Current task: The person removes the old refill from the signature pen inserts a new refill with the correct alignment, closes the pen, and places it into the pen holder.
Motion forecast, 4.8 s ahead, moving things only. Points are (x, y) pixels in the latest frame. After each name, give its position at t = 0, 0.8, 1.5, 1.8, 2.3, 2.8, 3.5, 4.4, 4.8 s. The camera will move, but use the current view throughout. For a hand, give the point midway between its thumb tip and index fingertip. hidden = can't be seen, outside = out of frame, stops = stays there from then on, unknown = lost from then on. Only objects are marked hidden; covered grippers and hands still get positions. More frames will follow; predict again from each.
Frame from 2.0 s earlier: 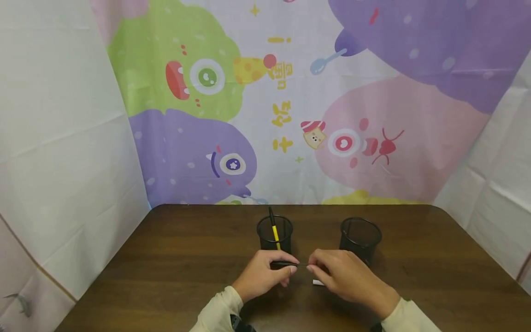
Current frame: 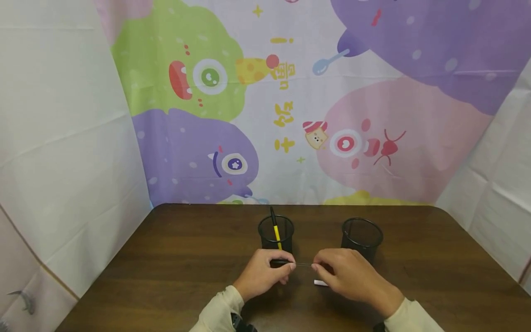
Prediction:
thin pen refill: (306, 265) (306, 266) (306, 264) (307, 263) (308, 263) (309, 263) (312, 264) (314, 267) (316, 270)
left hand: (291, 259) (293, 260) (291, 259) (289, 258) (288, 257) (287, 255) (286, 253) (287, 251) (287, 248)

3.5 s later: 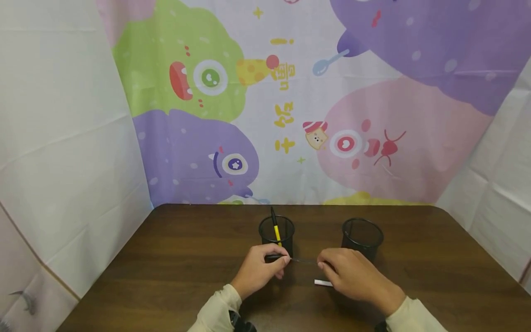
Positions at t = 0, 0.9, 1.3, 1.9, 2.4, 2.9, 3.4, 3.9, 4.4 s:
thin pen refill: (312, 264) (315, 267) (317, 270) (319, 273) (319, 276) (319, 277) stops
right hand: (314, 262) (317, 266) (318, 266) (320, 269) (322, 273) (323, 272) (323, 273) (322, 272) (321, 262)

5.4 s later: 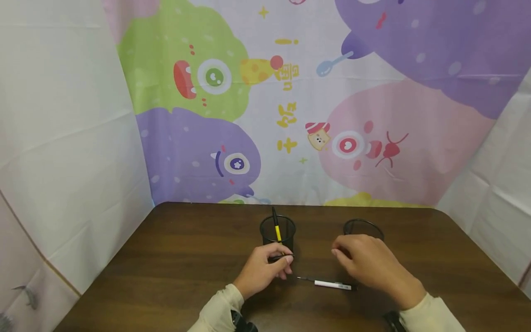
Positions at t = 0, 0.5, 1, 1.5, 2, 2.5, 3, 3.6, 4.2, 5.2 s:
right hand: (328, 248) (337, 234) (343, 229) (343, 233) (342, 235) (343, 235) (344, 235) (343, 230) (345, 226) (345, 217)

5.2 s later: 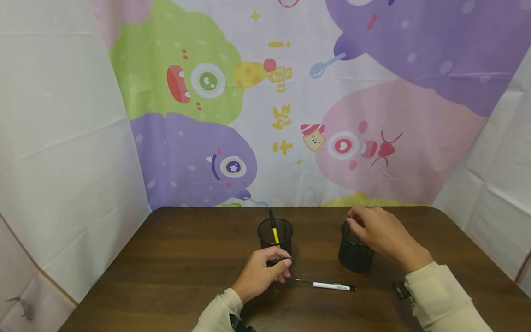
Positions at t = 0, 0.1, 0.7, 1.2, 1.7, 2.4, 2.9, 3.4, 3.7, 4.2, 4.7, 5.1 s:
thin pen refill: (348, 222) (348, 222) (344, 218) (342, 221) (335, 229) (327, 236) (321, 243) (315, 250) (311, 255) (305, 262) (302, 264) (301, 265)
right hand: (342, 218) (341, 218) (336, 216) (336, 223) (331, 230) (323, 236) (318, 243) (312, 250) (309, 254) (304, 260) (302, 262) (301, 263)

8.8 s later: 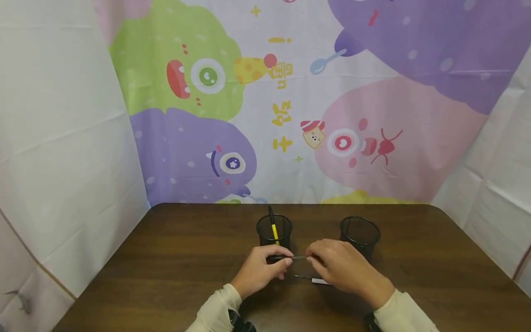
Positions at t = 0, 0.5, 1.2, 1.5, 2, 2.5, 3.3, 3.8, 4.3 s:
right hand: (303, 254) (303, 254) (301, 255) (300, 256) (298, 258) (297, 259) (297, 257) (307, 256) (319, 269)

